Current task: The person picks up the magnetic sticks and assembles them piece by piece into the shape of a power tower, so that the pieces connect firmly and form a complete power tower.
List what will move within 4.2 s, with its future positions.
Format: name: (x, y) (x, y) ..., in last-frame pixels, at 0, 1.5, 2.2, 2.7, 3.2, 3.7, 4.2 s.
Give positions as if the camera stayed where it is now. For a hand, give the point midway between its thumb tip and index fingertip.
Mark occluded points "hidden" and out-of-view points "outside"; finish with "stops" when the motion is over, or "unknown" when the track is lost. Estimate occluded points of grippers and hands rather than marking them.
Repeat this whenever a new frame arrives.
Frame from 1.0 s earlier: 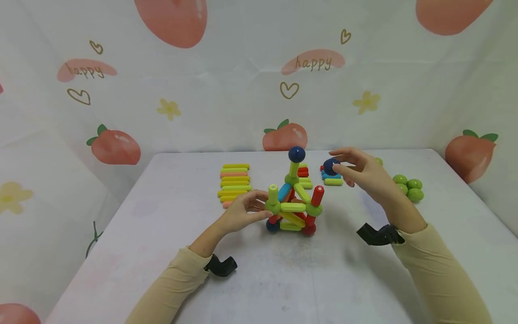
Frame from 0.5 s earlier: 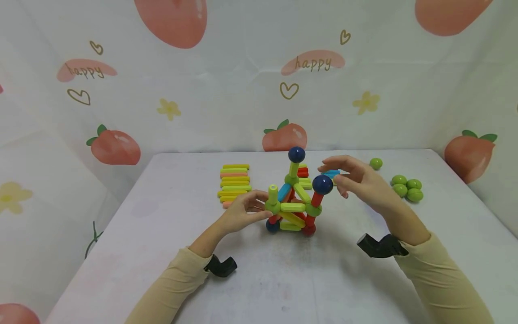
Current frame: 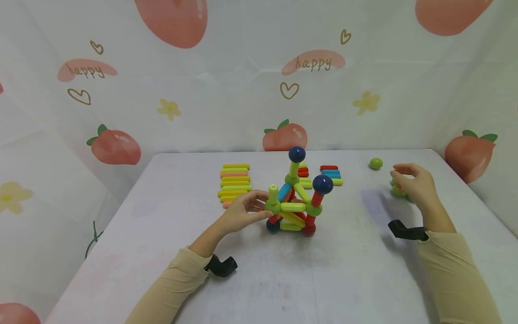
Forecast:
dark blue magnetic ball: (322, 184) (340, 177) (339, 176) (337, 179) (328, 184) stops
green magnetic ball: (398, 191) (326, 186) (296, 195) (293, 195) (284, 194) stops
long salmon-pink stick: (228, 204) (228, 204) (228, 204) (228, 204) (228, 204) (242, 204) (255, 196)
left hand: (270, 208) (281, 220) (283, 223) (281, 222) (266, 214) (241, 209) (256, 195)
right hand: (390, 169) (329, 183) (299, 192) (357, 163) (322, 203) stops

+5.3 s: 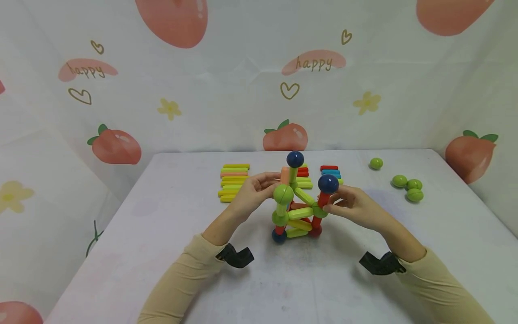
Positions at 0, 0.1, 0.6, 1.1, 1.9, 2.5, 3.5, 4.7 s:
dark blue magnetic ball: (328, 184) (328, 184) (328, 184) (327, 175) (311, 168) (302, 164) stops
green magnetic ball: (283, 194) (283, 194) (283, 194) (293, 199) (323, 206) (327, 197) stops
long salmon-pink stick: (285, 178) (287, 178) (290, 179) (286, 182) (295, 209) stops
long yellow stick: (229, 199) (229, 199) (229, 199) (229, 199) (229, 199) (229, 199) (260, 186) (290, 184)
left hand: (280, 181) (280, 182) (279, 177) (279, 184) (269, 214) (263, 215) (254, 189) (279, 195)
right hand: (321, 203) (321, 203) (321, 204) (322, 201) (320, 211) (315, 222) stops

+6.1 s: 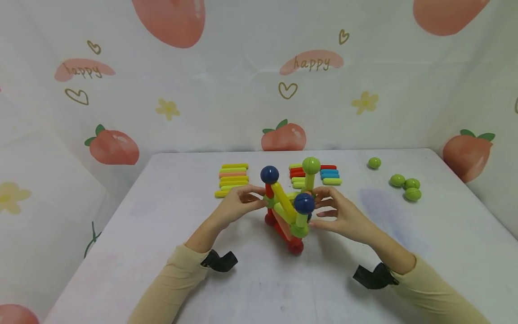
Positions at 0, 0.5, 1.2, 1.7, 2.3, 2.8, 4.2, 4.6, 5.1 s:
magnetic stick-and-ball tower: (290, 209) (296, 212) (296, 213) (296, 213) (296, 213) (296, 213) (273, 210) (276, 210) (296, 209)
dark blue magnetic ball: (270, 175) (274, 192) (274, 193) (274, 193) (274, 193) (274, 193) (247, 186) (250, 189) (275, 198)
green magnetic ball: (312, 166) (299, 164) (299, 164) (299, 164) (299, 164) (299, 164) (284, 166) (284, 165) (289, 164)
long yellow stick: (284, 202) (297, 209) (297, 210) (297, 210) (297, 210) (297, 210) (268, 207) (273, 209) (298, 209)
long yellow stick: (223, 193) (223, 193) (231, 197) (268, 182) (286, 182) (289, 184) (270, 184) (272, 184) (285, 184)
short lime-green stick: (332, 182) (332, 182) (332, 182) (332, 182) (332, 182) (332, 182) (331, 183) (328, 185) (317, 162)
left hand: (265, 199) (259, 209) (224, 199) (264, 191) (276, 201) (276, 200) (249, 208) (253, 210) (272, 222)
right hand: (309, 209) (306, 215) (307, 216) (307, 215) (307, 215) (306, 215) (333, 185) (328, 187) (319, 163)

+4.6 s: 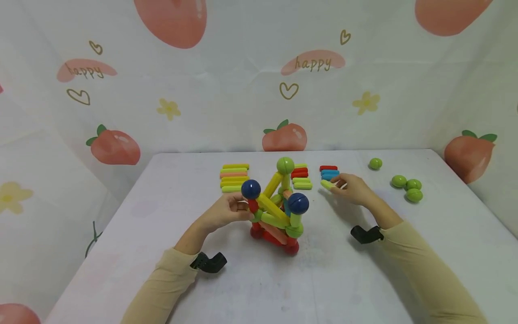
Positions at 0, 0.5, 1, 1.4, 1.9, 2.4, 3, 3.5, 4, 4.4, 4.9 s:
magnetic stick-and-ball tower: (277, 211) (297, 209) (303, 208) (302, 208) (283, 207) (277, 201) (290, 200) (294, 202) (294, 202) (286, 199) (285, 199)
dark blue magnetic ball: (251, 189) (276, 199) (287, 201) (288, 201) (259, 186) (254, 167) (272, 161) (278, 162) (277, 163) (264, 165) (264, 165)
green magnetic ball: (285, 166) (290, 164) (292, 164) (293, 164) (294, 164) (297, 163) (316, 168) (321, 168) (314, 165) (309, 163) (308, 163)
long yellow stick: (274, 210) (299, 209) (309, 208) (309, 208) (281, 206) (265, 192) (276, 184) (282, 185) (281, 185) (273, 189) (273, 189)
long yellow stick: (273, 184) (286, 184) (291, 183) (291, 183) (280, 183) (277, 176) (293, 178) (296, 181) (296, 180) (287, 178) (286, 178)
short lime-green stick: (329, 185) (318, 162) (309, 171) (310, 172) (300, 181) (290, 178) (303, 180) (307, 185) (307, 184) (300, 178) (299, 178)
short blue stick: (330, 176) (330, 176) (330, 176) (330, 176) (330, 176) (330, 178) (319, 140) (297, 163) (299, 166) (287, 164) (286, 164)
left hand: (254, 211) (273, 223) (281, 225) (282, 226) (258, 210) (252, 189) (268, 184) (273, 184) (272, 185) (262, 188) (261, 188)
right hand: (329, 187) (320, 163) (312, 172) (310, 171) (326, 166) (331, 179) (319, 143) (298, 163) (304, 157) (322, 160) (328, 176)

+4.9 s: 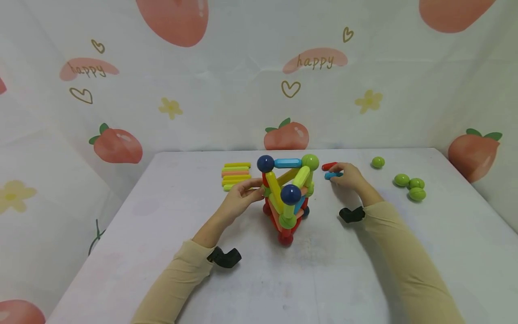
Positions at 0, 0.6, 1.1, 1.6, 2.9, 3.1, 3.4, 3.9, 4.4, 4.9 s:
magnetic stick-and-ball tower: (287, 198) (298, 203) (299, 204) (299, 204) (278, 197) (277, 196) (278, 196) (287, 194) stops
dark blue magnetic ball: (265, 164) (276, 177) (278, 178) (279, 178) (254, 172) (254, 172) (255, 170) (265, 166) stops
green magnetic ball: (310, 162) (315, 162) (317, 161) (317, 161) (293, 157) (293, 157) (295, 157) (307, 156) stops
long yellow stick: (274, 188) (295, 202) (298, 202) (298, 204) (272, 196) (272, 195) (273, 196) (282, 193) stops
short lime-green stick: (301, 176) (318, 178) (321, 181) hidden (293, 171) (293, 171) (295, 171) (304, 171) stops
short blue stick: (288, 163) (297, 169) (299, 168) (299, 169) (274, 164) (274, 164) (276, 163) (286, 161) stops
short blue stick: (333, 176) (335, 148) (302, 184) (302, 189) (273, 181) (273, 181) (275, 181) (281, 177) stops
short lime-green stick: hidden hidden hidden hidden (308, 186) (308, 186) (308, 165) (312, 137) (307, 139) (304, 140)
left hand: (263, 187) (271, 203) (273, 204) (274, 205) (254, 195) (254, 196) (255, 194) (264, 189) stops
right hand: (330, 175) (335, 150) (302, 187) (294, 192) (306, 188) (306, 188) (310, 168) (309, 141) (310, 141) (304, 182)

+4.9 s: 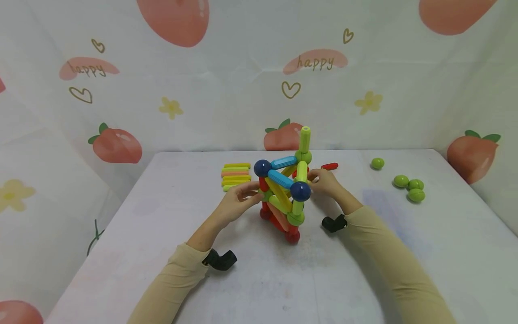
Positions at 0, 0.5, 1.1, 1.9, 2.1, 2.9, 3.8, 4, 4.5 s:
magnetic stick-and-ball tower: (285, 195) (285, 195) (285, 196) (285, 196) (285, 196) (293, 195) (311, 193) (311, 193) (302, 191)
dark blue magnetic ball: (262, 168) (262, 168) (262, 169) (262, 169) (262, 169) (268, 173) (296, 178) (295, 179) (283, 176)
long yellow stick: (278, 193) (278, 193) (278, 194) (278, 194) (278, 194) (287, 197) hidden hidden (302, 192)
short lime-green stick: (302, 172) (301, 172) hidden hidden hidden (307, 170) (324, 163) hidden hidden
short blue stick: (283, 162) (283, 162) (283, 162) (283, 162) (283, 162) (287, 164) (303, 166) (307, 167) (296, 161)
short blue stick: (280, 179) (280, 179) (280, 179) (280, 179) (280, 179) (289, 182) hidden hidden (305, 178)
short lime-green stick: (304, 140) (304, 140) (304, 140) (304, 140) (304, 140) (306, 139) (313, 132) (312, 133) (308, 134)
short lime-green stick: hidden (319, 148) (304, 171) (303, 174) (303, 174) (317, 174) (353, 153) (352, 155) (341, 152)
short red stick: hidden hidden hidden hidden hidden (331, 146) (303, 157) (298, 161) (283, 160)
left hand: (261, 192) (261, 192) (261, 191) (261, 191) (261, 191) (266, 198) (290, 205) (291, 204) (280, 200)
right hand: (304, 182) (317, 151) (302, 177) (304, 171) (303, 171) (330, 147) (301, 163) (297, 165) (313, 174)

